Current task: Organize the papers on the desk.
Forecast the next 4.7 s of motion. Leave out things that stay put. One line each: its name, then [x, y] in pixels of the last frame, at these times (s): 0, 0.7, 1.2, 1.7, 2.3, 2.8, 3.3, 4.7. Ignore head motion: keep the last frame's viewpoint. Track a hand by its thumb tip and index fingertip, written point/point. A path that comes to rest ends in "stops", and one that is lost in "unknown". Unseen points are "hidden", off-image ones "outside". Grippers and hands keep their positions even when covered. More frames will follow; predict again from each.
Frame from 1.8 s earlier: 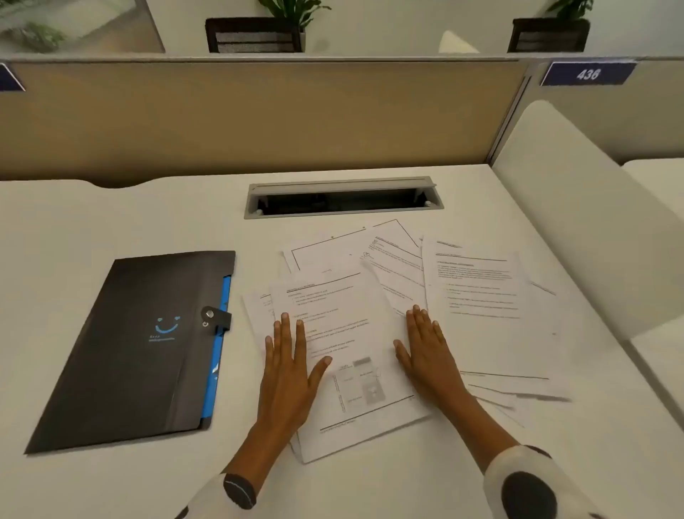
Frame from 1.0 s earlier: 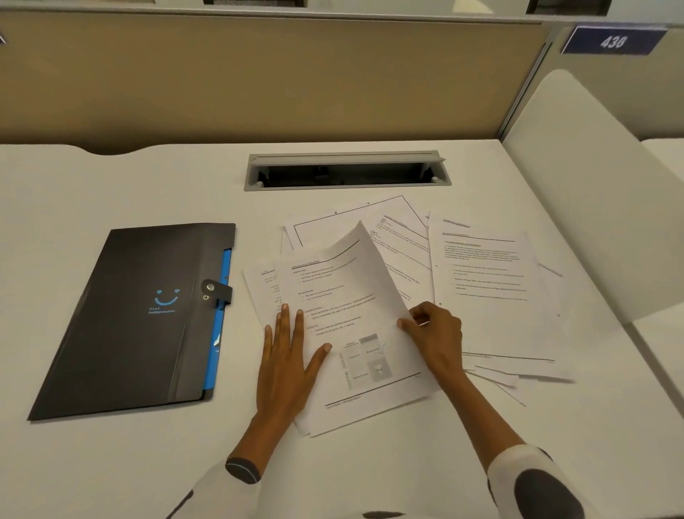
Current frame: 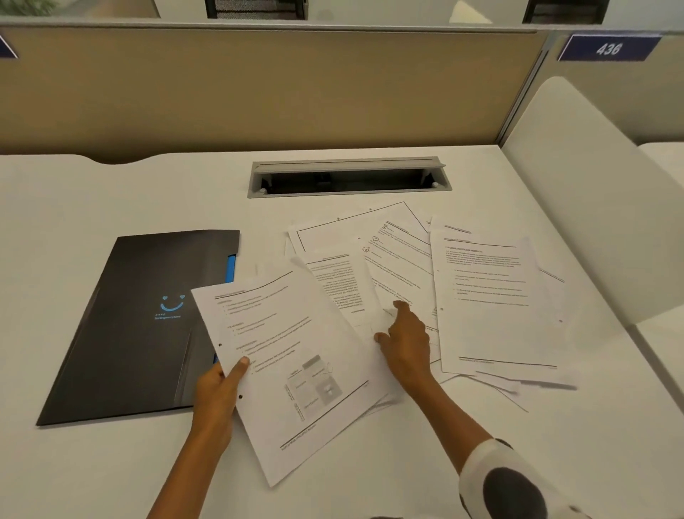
printed sheet with grid diagram: [289, 364] [306, 334] [311, 352] [311, 348] [311, 347] hidden hidden hidden
printed sheets with question list: [494, 302] [494, 302] [486, 305] [455, 272] [422, 269] [314, 337] stops
printed sheet with small icons: [401, 268] [401, 268] [401, 268] [401, 268] [401, 268] [401, 268] [399, 265] [416, 271]
left hand: [246, 361]/[245, 356] [283, 335]/[269, 312] [284, 338]/[260, 314] [273, 343]/[262, 323] [272, 340]/[268, 328] [277, 349]/[270, 334] stops
right hand: [376, 332]/[393, 307] [420, 300]/[418, 303] [538, 334]/[558, 331] [514, 300]/[517, 304] [463, 304]/[465, 306] [399, 290]/[421, 286] [403, 302]/[442, 290] [423, 293]/[458, 292]

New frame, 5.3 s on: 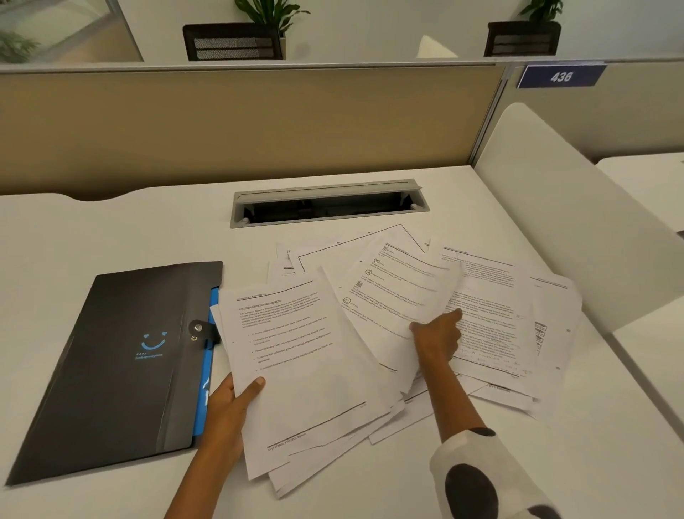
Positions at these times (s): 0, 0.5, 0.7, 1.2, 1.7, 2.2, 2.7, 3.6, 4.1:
printed sheet with small icons: [395, 305] [407, 267] [433, 250] [350, 310] [316, 372] [306, 374] [308, 372] [303, 373] [291, 378]
bunch of densely printed pages: [492, 319] [492, 319] [492, 319] [492, 319] [475, 310] [447, 308] [540, 260] [462, 266] [396, 215]
left hand: [261, 380]/[254, 368] [260, 377]/[255, 363] [260, 378]/[255, 365] [239, 361]/[255, 359] [266, 381]/[259, 361] [256, 386]/[251, 368] [257, 382]/[250, 365] stops
right hand: [420, 323]/[451, 312] [436, 290]/[443, 290] [453, 287]/[457, 288] [376, 325]/[379, 333] [483, 321]/[510, 322] [488, 328]/[510, 323] [567, 308]/[566, 312] [513, 258]/[512, 252] [475, 224]/[476, 218]

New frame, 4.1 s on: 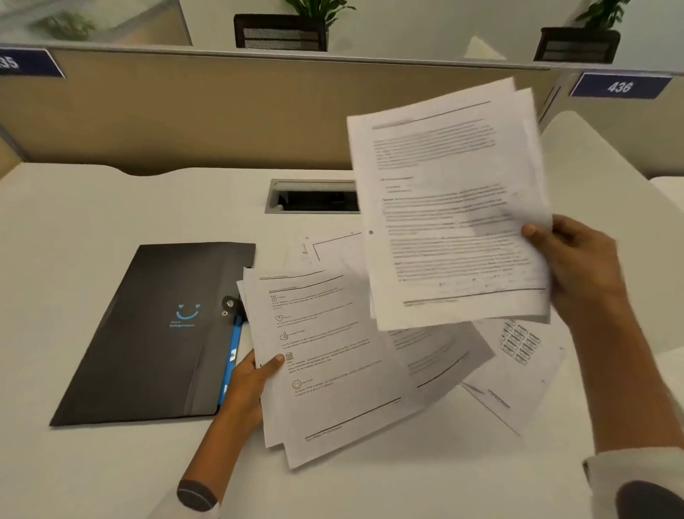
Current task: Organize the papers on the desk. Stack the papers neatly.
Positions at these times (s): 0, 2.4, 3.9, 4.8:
bunch of densely printed pages: [449, 209] [347, 313] [251, 329] [245, 329]
papers with bordered chapter title page: [342, 251] [342, 251] [387, 262] [388, 263]
left hand: [283, 359]/[279, 346] [310, 333]/[307, 335] [208, 356]/[197, 358] [205, 359]/[180, 363]
right hand: [519, 229]/[522, 222] [380, 322]/[379, 315] [369, 340]/[360, 334] [346, 317]/[355, 302]

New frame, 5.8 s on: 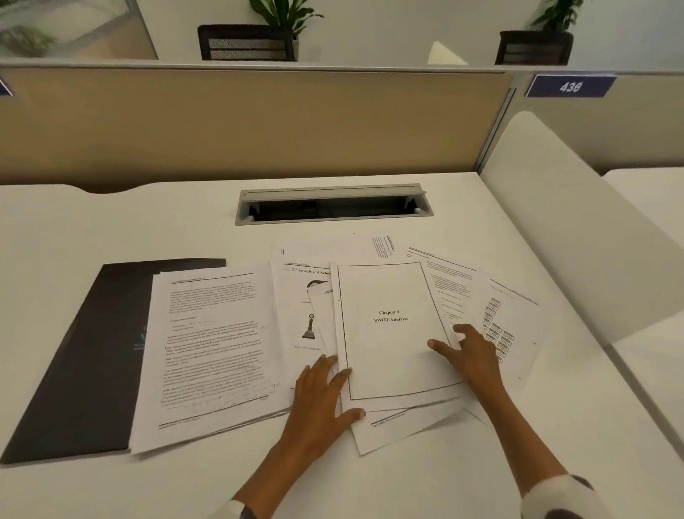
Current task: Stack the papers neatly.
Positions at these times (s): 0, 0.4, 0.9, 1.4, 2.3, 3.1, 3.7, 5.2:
papers with bordered chapter title page: [391, 330] [420, 295] [355, 321] [345, 316] [378, 315] [280, 308] [282, 319] hidden
printed sheets with text paragraphs: [451, 289] [451, 289] [451, 289] [451, 289] [451, 289] [416, 311] [456, 340] [305, 333]
mostly blank printed sheet: [358, 246] [358, 246] [358, 246] [358, 246] [358, 246] [358, 246] [358, 246] [398, 280]
left hand: [363, 404]/[348, 360] [325, 358]/[319, 342] [320, 364]/[296, 337] [305, 343]/[294, 328] [320, 335]/[325, 336] [245, 356]/[241, 334] [250, 365]/[246, 345] [270, 364]/[265, 350]
right hand: [431, 344]/[449, 335] [455, 334]/[461, 328] [387, 332]/[395, 335] [374, 339]/[391, 334] [428, 353]/[427, 349] [440, 336]/[478, 330] [483, 368]/[509, 362] [398, 333]/[409, 355]

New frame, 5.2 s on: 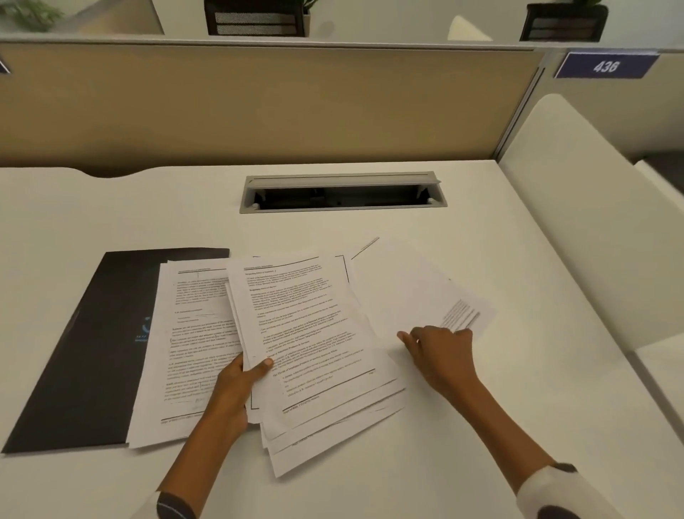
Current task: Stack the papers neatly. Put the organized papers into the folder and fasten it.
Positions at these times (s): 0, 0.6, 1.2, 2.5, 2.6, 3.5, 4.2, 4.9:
bunch of densely printed pages: [195, 345] [195, 345] [195, 345] [195, 345] [195, 345] [224, 344] [220, 340] [269, 317]
mostly blank printed sheet: [411, 294] [415, 317] [443, 253] [345, 310] [347, 317] [392, 323] [382, 345] [384, 352]
left hand: [273, 360]/[268, 345] [275, 360]/[269, 346] [283, 335]/[287, 328] [327, 306]/[320, 280] [341, 314]/[329, 289] [189, 360]/[134, 358] [188, 372]/[156, 375] [249, 347]/[246, 317]
right hand: [406, 332]/[417, 355] [458, 316]/[474, 310] [496, 282]/[502, 279] [405, 291]/[405, 256] [403, 302]/[402, 268] [421, 326]/[425, 323] [411, 342]/[418, 339] [404, 348]/[410, 344]

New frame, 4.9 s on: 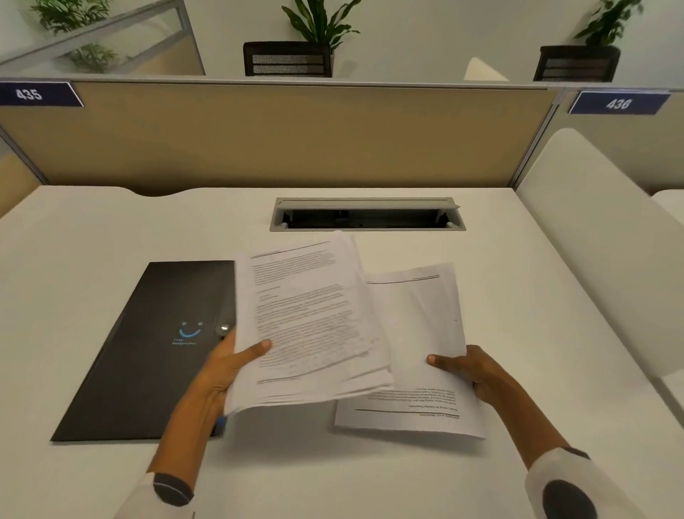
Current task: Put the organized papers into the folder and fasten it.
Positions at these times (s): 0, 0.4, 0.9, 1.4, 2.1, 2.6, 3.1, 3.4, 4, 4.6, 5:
bunch of densely printed pages: [305, 321] [385, 353] [378, 319] [386, 294] [401, 290] [400, 286] [362, 278] [377, 304] [386, 339] [388, 343] [394, 321]
left hand: [282, 350]/[277, 325] [358, 372]/[339, 328] [335, 317]/[308, 298] [333, 289]/[337, 287] [317, 232]/[341, 239] [346, 268]/[339, 253] [312, 229]/[307, 226] [223, 273]/[217, 271] [242, 366]/[204, 341] [237, 402]/[184, 361] [200, 368]/[197, 392]
right hand: [425, 363]/[430, 360] [435, 325]/[421, 352] [412, 331]/[406, 328] [419, 306]/[420, 281] [480, 225]/[442, 241] [467, 233]/[433, 238] [424, 319]/[414, 309] [437, 336]/[430, 333] [439, 368]/[433, 368] [441, 370]/[436, 370] [446, 351]/[442, 349]

